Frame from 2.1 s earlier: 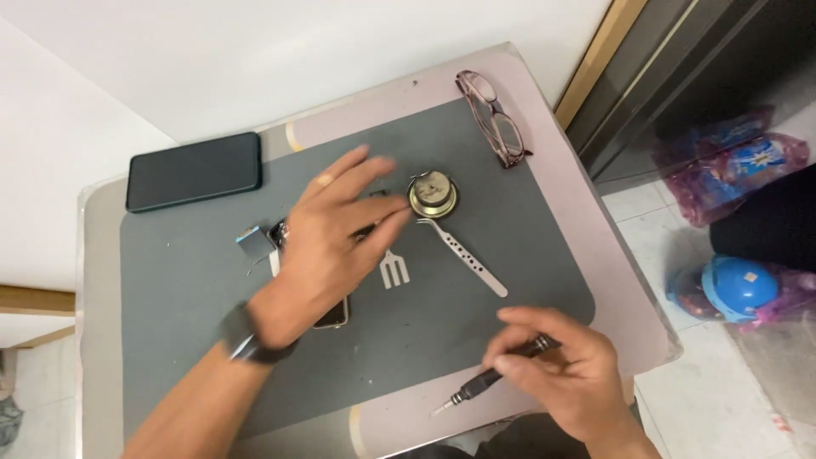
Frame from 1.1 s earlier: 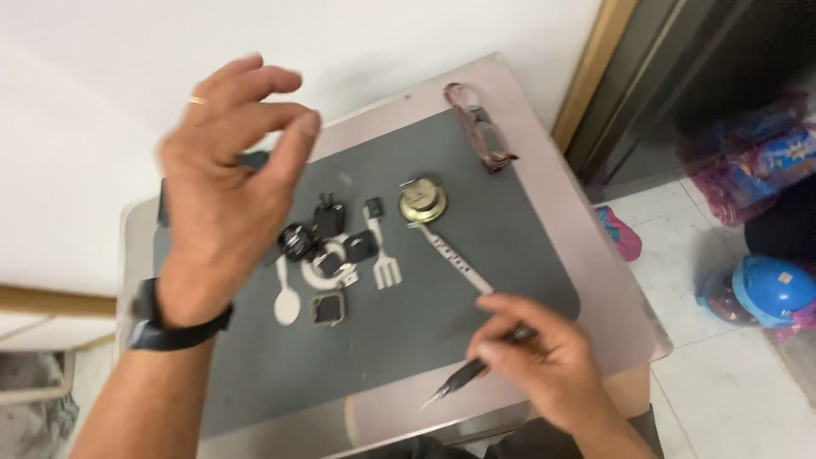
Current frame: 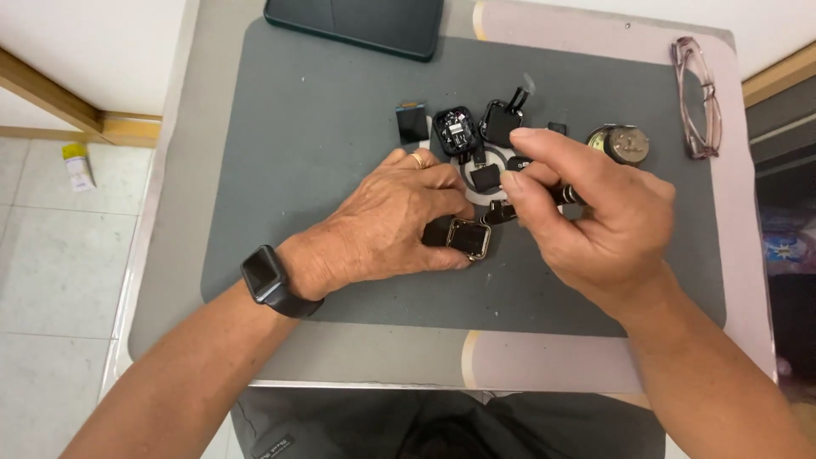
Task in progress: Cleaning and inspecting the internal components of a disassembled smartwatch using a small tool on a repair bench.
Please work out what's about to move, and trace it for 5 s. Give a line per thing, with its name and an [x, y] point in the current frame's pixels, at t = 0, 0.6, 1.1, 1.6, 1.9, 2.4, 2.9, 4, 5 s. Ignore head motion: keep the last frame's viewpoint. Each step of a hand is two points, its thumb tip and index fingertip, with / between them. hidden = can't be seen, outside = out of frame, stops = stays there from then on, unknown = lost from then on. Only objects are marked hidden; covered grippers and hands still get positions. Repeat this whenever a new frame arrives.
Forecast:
black precision screwdriver: [525, 205] [518, 210] [515, 210] [510, 195] [500, 194] [482, 192] [496, 188] [498, 189] [495, 196]
open metal-rimmed smartwatch case: [469, 238] [471, 241] [472, 240] [474, 238] [469, 239] [469, 238] [473, 236] [477, 233] [489, 239]
left hand: [465, 264]/[469, 219] [473, 265]/[470, 225] [471, 265]/[470, 227] [471, 265]/[465, 228] [465, 262]/[472, 222] [472, 260]/[468, 224] [476, 258]/[472, 221] [480, 251]/[476, 210] [491, 264]/[468, 233]
right hand: [513, 165]/[525, 140] [499, 176]/[508, 148] [495, 180]/[504, 149] [499, 170]/[450, 149] [454, 152]/[431, 173] [485, 188]/[409, 150] [479, 162]/[432, 135] [503, 191]/[431, 158] [488, 169]/[445, 134]

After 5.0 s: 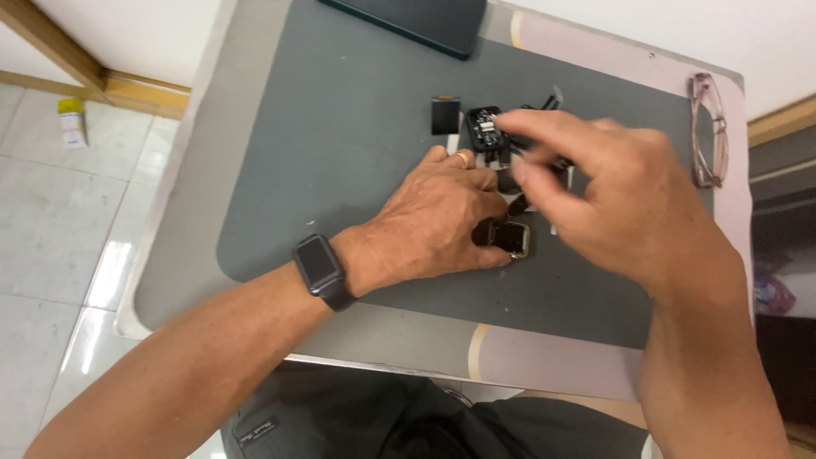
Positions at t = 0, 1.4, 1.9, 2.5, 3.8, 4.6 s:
black precision screwdriver: [538, 189] [549, 180] [543, 175] [555, 170] [559, 184] [565, 175]
left hand: [509, 260]/[489, 229] [504, 250]/[494, 226] [497, 251]/[481, 226] [501, 249]/[478, 226] [502, 244]/[505, 213] [501, 244]/[486, 226]
right hand: [534, 163]/[500, 124] [535, 160]/[506, 131] [538, 178]/[486, 135] [551, 162]/[509, 135] [542, 176]/[504, 158] [550, 153]/[532, 155]

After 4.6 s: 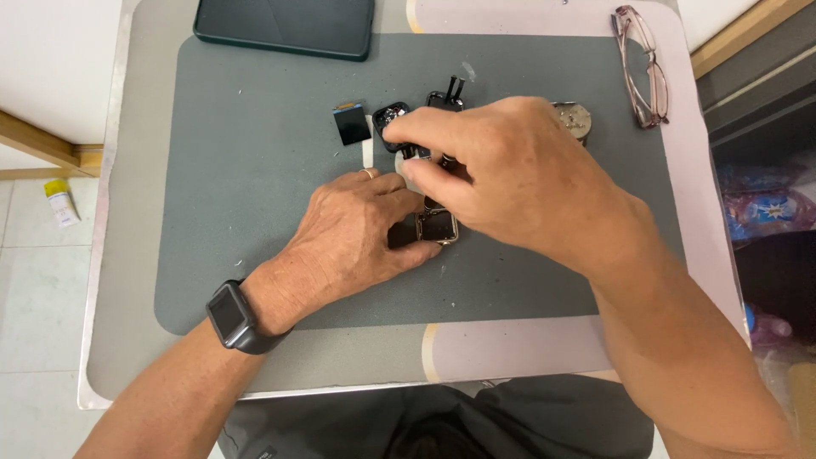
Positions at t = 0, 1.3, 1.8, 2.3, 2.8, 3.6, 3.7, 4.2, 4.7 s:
black precision screwdriver: [446, 164] [441, 188] [435, 177] [438, 170] [439, 175] [437, 185] [440, 185] [446, 172] [438, 183]
right hand: [425, 146]/[406, 153] [418, 179]/[360, 155] [421, 151]/[394, 154] [430, 154]/[370, 125] [427, 167]/[364, 134] [430, 179]/[359, 153] [420, 167]/[377, 165] [438, 155]/[392, 155] [430, 178]/[362, 152]

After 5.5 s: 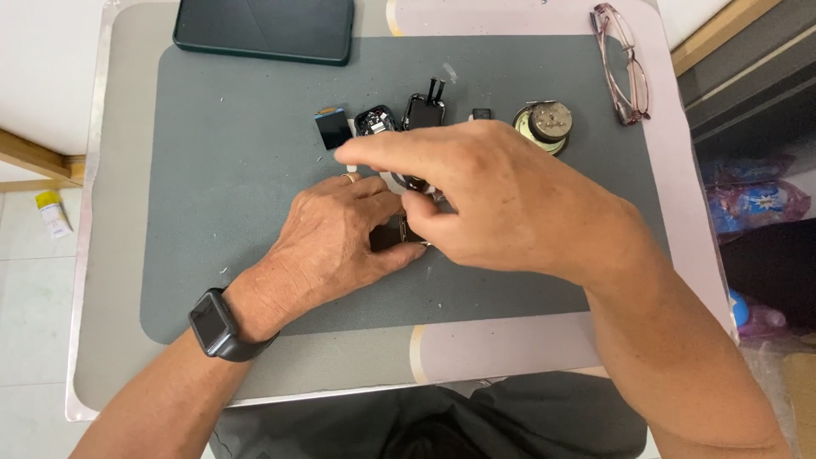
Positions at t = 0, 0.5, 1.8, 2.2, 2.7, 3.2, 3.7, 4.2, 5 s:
left hand: [416, 243]/[397, 224] [422, 241]/[412, 217] [418, 240]/[409, 217] [416, 241]/[409, 213] [409, 239]/[399, 226] [413, 245]/[407, 222] stops
right hand: [425, 189]/[342, 157] [405, 158]/[381, 159] [402, 164]/[372, 159] [399, 165]/[370, 170] [421, 186]/[344, 163] [399, 168]/[369, 156] [414, 165]/[365, 160] [413, 180]/[362, 171] [402, 168]/[374, 171]

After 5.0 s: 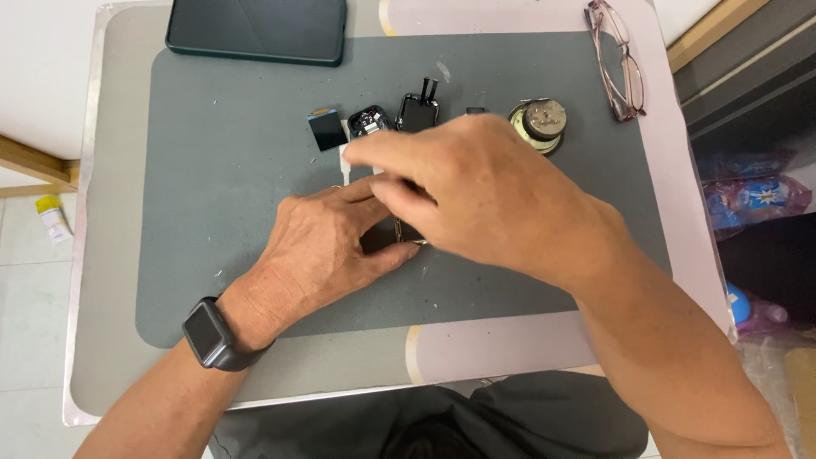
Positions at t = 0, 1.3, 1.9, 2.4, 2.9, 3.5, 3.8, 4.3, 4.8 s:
left hand: [406, 243]/[401, 216] [277, 346]/[272, 316] [213, 346]/[212, 317] unknown
right hand: [391, 168]/[363, 172] [422, 171]/[355, 136] [426, 165]/[374, 152] [437, 185]/[359, 149] [414, 165]/[378, 151] [441, 181]/[373, 157] [417, 163]/[390, 152] [391, 152]/[351, 155] [419, 176]/[357, 160]

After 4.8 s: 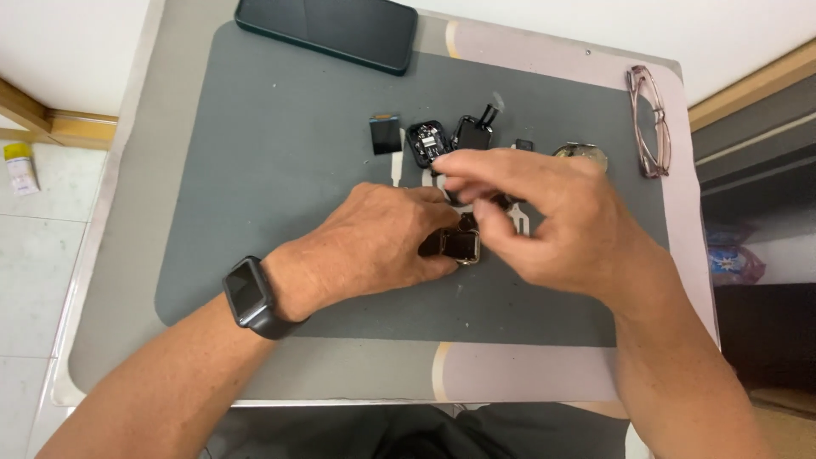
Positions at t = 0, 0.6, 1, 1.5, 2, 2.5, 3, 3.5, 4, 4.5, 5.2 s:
black precision screwdriver: [492, 205] [507, 198] [505, 200] [502, 208] [502, 211] [510, 199] [512, 200] [519, 196] [514, 201] [517, 198] [516, 209]
left hand: [448, 256]/[436, 246] [455, 262]/[444, 237] [454, 262]/[443, 236] [450, 263]/[448, 238] [448, 262]/[467, 227] [448, 258]/[472, 199] [444, 258]/[470, 207] [450, 261]/[474, 193] [450, 260]/[468, 200] [448, 260]/[464, 210] [458, 259]/[453, 229]
right hand: [495, 193]/[445, 168] [481, 174]/[465, 161] [498, 173]/[458, 164] [492, 208]/[448, 168] [483, 194]/[455, 186] [495, 203]/[453, 172] [494, 188]/[470, 176] [506, 193]/[472, 169] [502, 196]/[467, 170] [497, 178]/[474, 170] [497, 191]/[473, 184]

